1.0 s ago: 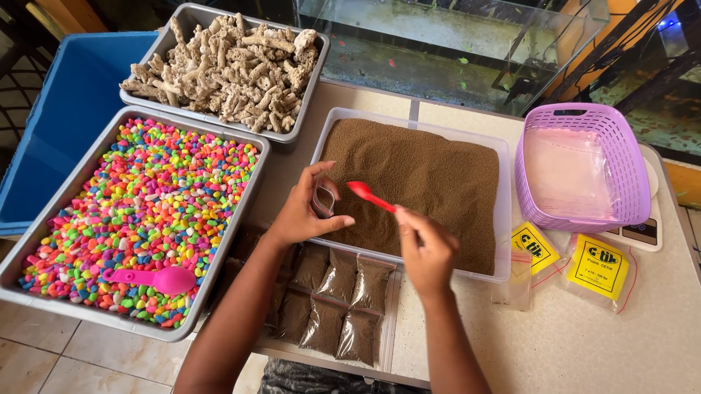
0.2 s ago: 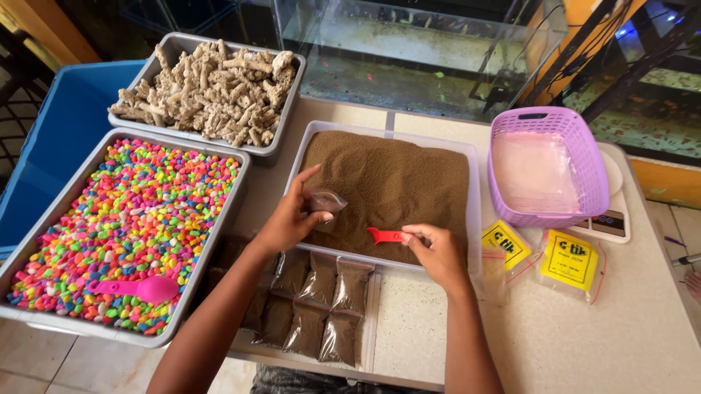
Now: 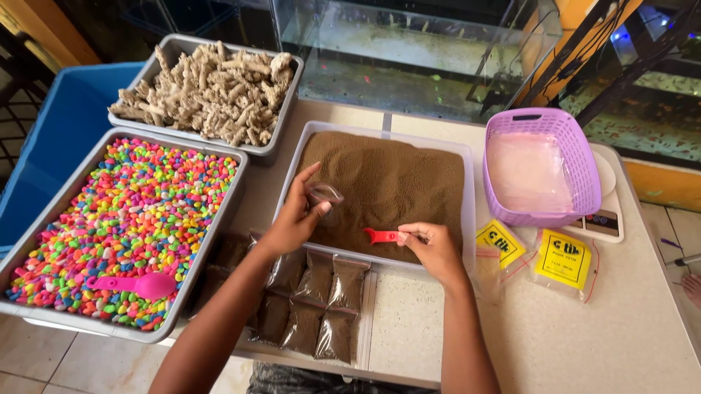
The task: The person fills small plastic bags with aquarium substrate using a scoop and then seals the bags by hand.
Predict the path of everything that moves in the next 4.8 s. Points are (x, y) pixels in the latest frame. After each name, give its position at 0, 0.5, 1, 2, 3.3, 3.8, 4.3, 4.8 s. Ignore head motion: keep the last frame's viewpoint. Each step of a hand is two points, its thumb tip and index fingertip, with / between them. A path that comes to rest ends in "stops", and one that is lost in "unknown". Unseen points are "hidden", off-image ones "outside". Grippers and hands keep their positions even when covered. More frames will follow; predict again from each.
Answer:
red plastic scoop: (384, 235) (419, 208) (430, 203) (409, 207) (413, 228) stops
small clear zip bag of brown substrate: (322, 199) (364, 210) (387, 208) (387, 216) (394, 224) (403, 233) (401, 237) (396, 235)
left hand: (329, 208)/(319, 165) (379, 226)/(367, 172) (400, 225)/(381, 170) (395, 236)/(373, 168) (400, 244)/(403, 214) (403, 246)/(400, 181) (397, 231)/(400, 224) (396, 224)/(396, 225)
right hand: (403, 235)/(397, 229) (439, 218)/(438, 210) (442, 225)/(444, 216) (434, 229)/(438, 221) (408, 230)/(410, 214) (422, 226)/(417, 226) (420, 227)/(413, 227) (406, 232)/(407, 226)

